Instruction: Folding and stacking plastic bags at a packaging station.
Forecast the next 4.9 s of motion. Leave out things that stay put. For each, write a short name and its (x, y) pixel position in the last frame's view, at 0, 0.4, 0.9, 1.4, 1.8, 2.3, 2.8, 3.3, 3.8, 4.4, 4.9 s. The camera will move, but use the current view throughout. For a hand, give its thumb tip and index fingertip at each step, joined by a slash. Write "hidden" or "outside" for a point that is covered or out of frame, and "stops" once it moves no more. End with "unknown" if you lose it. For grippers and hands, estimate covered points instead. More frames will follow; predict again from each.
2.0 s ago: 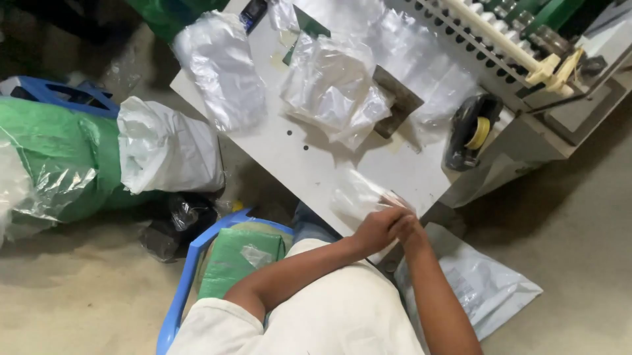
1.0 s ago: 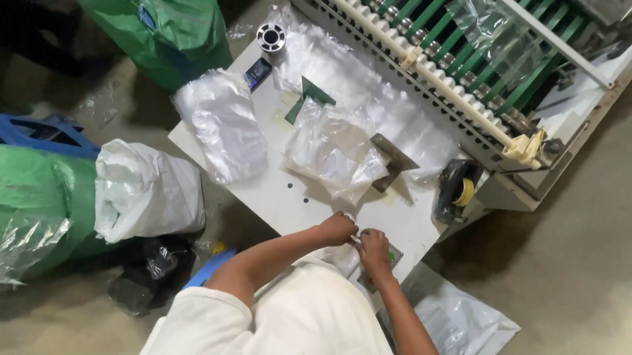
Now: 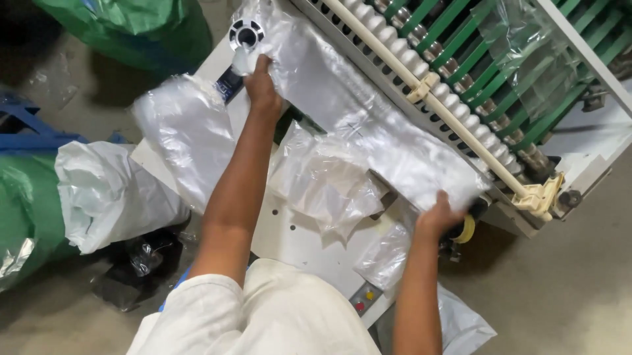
bundle of clear plastic bags: (425, 168) (479, 252) (440, 315) (334, 314) (343, 276) (339, 281) (360, 290) (355, 301) (330, 302) (324, 320) (328, 280)
bundle of clear plastic bags: (301, 69) (344, 241) (332, 288) outside stops
single clear plastic bag: hidden hidden hidden hidden hidden hidden (185, 179) (190, 179) (209, 240) (295, 313) (319, 308)
left hand: (277, 59)/(267, 54) (329, 235)/(328, 217) (331, 243)/(326, 220) (317, 322)/(312, 297) (328, 280)/(309, 243) (327, 270)/(331, 259) (232, 184)/(223, 188) (220, 190)/(220, 191) (265, 220)/(263, 223) (329, 271)/(323, 270) (367, 323)/(367, 315)
right hand: (438, 192)/(452, 195) (477, 272)/(504, 267) (425, 339)/(464, 315) (354, 315)/(345, 302) (341, 297)/(348, 280) (326, 294)/(341, 269) (351, 292)/(371, 275) (344, 296)/(365, 280) (327, 297)/(338, 280) (320, 289)/(327, 270) (351, 280)/(349, 273)

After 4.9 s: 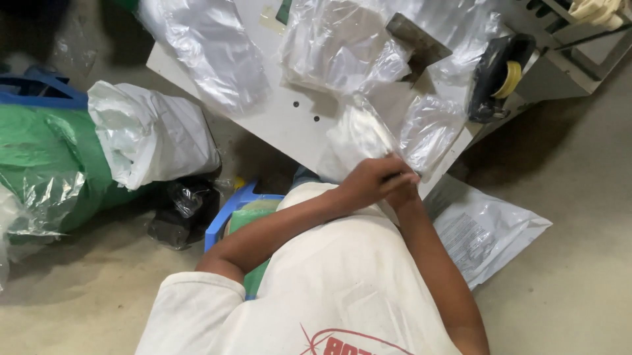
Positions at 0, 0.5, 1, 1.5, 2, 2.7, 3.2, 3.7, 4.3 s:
bundle of clear plastic bags: (363, 140) (370, 174) (370, 174) (370, 174) (370, 174) (342, 152) (333, 145) (342, 147) (337, 150)
bundle of clear plastic bags: (389, 106) (396, 132) (395, 210) (383, 185) (417, 145) (344, 144) (329, 134) (334, 121) (332, 126)
single clear plastic bag: (357, 138) (370, 177) (370, 177) hidden hidden hidden hidden hidden hidden
left hand: (410, 169)/(410, 166) (383, 144)/(378, 137) (358, 190)/(351, 195) (360, 162)/(341, 140) (373, 164)/(361, 145) (338, 152)/(336, 128) (334, 156)/(326, 122) (259, 94)/(249, 93) (256, 95)/(254, 96)
right hand: (388, 175)/(385, 169) (419, 163)/(450, 149) (405, 196)/(413, 168) (387, 167)/(383, 156) (397, 164)/(413, 154) (355, 141)/(365, 125) (335, 151)/(354, 146) (352, 154)/(367, 139) (367, 155)/(381, 146)

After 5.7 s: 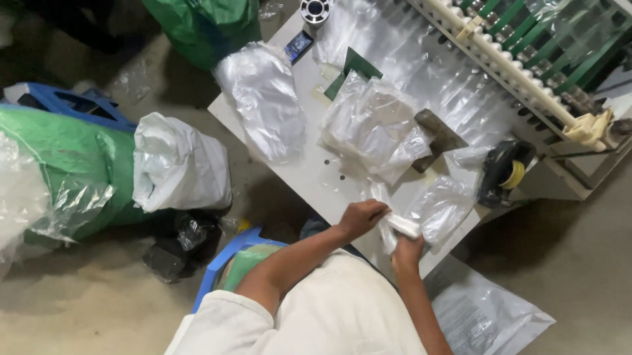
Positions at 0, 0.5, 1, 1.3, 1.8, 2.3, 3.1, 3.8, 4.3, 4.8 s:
bundle of clear plastic bags: (391, 229) (390, 236) (373, 194) (374, 222) (372, 207) (368, 219) (374, 227) (387, 197) (405, 198) (383, 197)
bundle of clear plastic bags: (397, 219) (396, 225) (373, 194) (374, 222) (372, 207) (369, 218) (374, 228) (389, 197) (407, 198) (385, 197)
single clear plastic bag: (355, 187) (372, 200) (369, 192) (374, 222) (372, 207) (369, 218) (374, 228) (389, 197) (407, 198) (385, 197)
left hand: (388, 206)/(386, 206) (400, 208)/(397, 210) (406, 224)/(403, 222) (395, 226)/(401, 214) (368, 202)/(376, 185) (369, 208)/(377, 201) (373, 210)/(370, 206) (391, 207)/(387, 201) (398, 207)/(401, 205) (402, 214)/(406, 213)
right hand: (393, 219)/(398, 211) (390, 234)/(399, 225) (397, 215)/(397, 214) (408, 205)/(413, 201) (363, 222)/(372, 203) (368, 217)/(391, 197) (378, 214)/(380, 207) (496, 190)/(502, 193) (502, 177)/(495, 188) (475, 205)/(470, 216)

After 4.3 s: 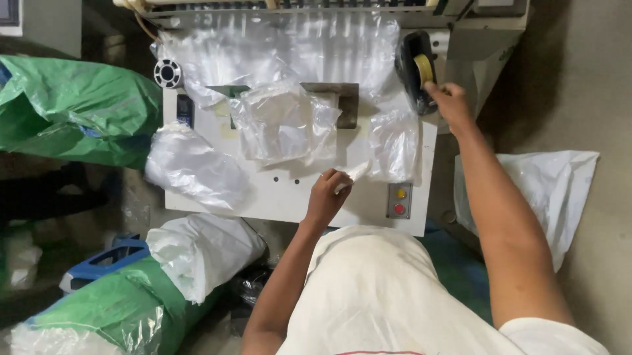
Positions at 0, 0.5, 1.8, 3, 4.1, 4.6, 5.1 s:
bundle of clear plastic bags: (351, 176) (336, 186) (336, 195) (339, 185) (380, 164) (375, 161) (375, 161)
bundle of clear plastic bags: (351, 176) (336, 186) (336, 195) (339, 185) (380, 164) (375, 161) (375, 161)
bundle of clear plastic bags: (348, 51) (348, 51) (348, 51) (348, 51) (348, 51) (331, 61) (377, 66)
bundle of clear plastic bags: (237, 51) (237, 51) (237, 51) (237, 51) (237, 51) (220, 61) (142, 72)
single clear plastic bag: (351, 176) (336, 186) (337, 196) (341, 185) (385, 164) (378, 164) (378, 164)
left hand: (350, 187)/(349, 185) (362, 188)/(363, 186) (328, 195)/(325, 184) (339, 195)/(338, 192) (316, 140)/(320, 141) (190, 76)/(211, 97) (176, 104)/(171, 105)
right hand: (433, 84)/(437, 96) (421, 131)/(426, 143) (337, 222)/(325, 213) (429, 97)/(437, 108) (380, 154)/(397, 142) (369, 67)/(383, 75) (420, 90)/(453, 69)

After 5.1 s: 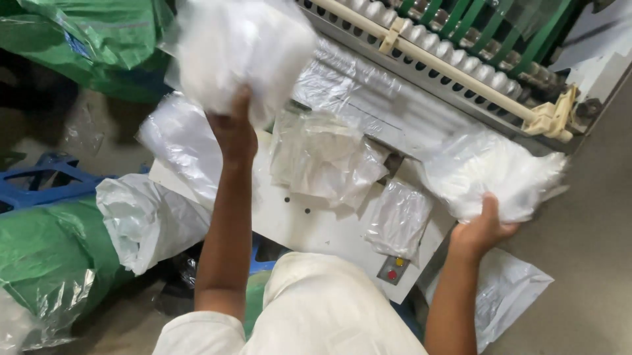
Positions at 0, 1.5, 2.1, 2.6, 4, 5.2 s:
bundle of clear plastic bags: (492, 176) (352, 297) (303, 278) (319, 260) (353, 290) (347, 312)
bundle of clear plastic bags: (242, 54) (351, 242) (351, 242) (351, 242) (351, 242) (381, 214)
single clear plastic bag: hidden hidden hidden (178, 183) (318, 264) (347, 312)
left hand: (245, 90)/(238, 86) (343, 266)/(333, 243) (316, 250)/(314, 228) (249, 203)/(242, 202) (326, 214)/(326, 221) (369, 225)/(346, 207)
right hand: (490, 191)/(529, 189) (376, 273)/(357, 259) (310, 250)/(327, 224) (330, 246)/(351, 233) (350, 261)/(368, 248) (398, 225)/(416, 219)

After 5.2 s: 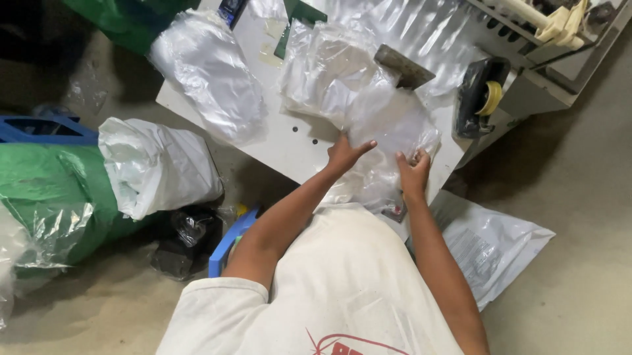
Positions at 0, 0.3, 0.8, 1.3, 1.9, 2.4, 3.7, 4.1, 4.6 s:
bundle of clear plastic bags: (363, 187) (363, 187) (363, 187) (363, 187) (345, 166) (315, 162) (330, 159) (319, 159) (369, 152)
bundle of clear plastic bags: (390, 123) (387, 134) (368, 187) (370, 141) (398, 136) (322, 155) (339, 147) (330, 150) (381, 148)
single clear plastic bag: (363, 187) (363, 187) (363, 187) (363, 187) (345, 166) hidden hidden hidden hidden
single clear plastic bag: hidden hidden hidden hidden hidden hidden (210, 70) (209, 73) (345, 168)
left hand: (377, 140)/(352, 132) (376, 157)/(367, 150) (353, 191)/(347, 175) (362, 150)/(334, 145) (318, 175)/(325, 170) (316, 162)/(317, 141) (249, 116)/(243, 106) (258, 112)/(257, 114) (338, 143)/(340, 148)
right hand: (403, 155)/(421, 151) (427, 145)/(417, 137) (378, 197)/(369, 193) (367, 160)/(377, 152) (399, 151)/(412, 143) (329, 157)/(338, 142) (355, 162)/(381, 161) (346, 165)/(359, 158) (371, 173)/(392, 164)

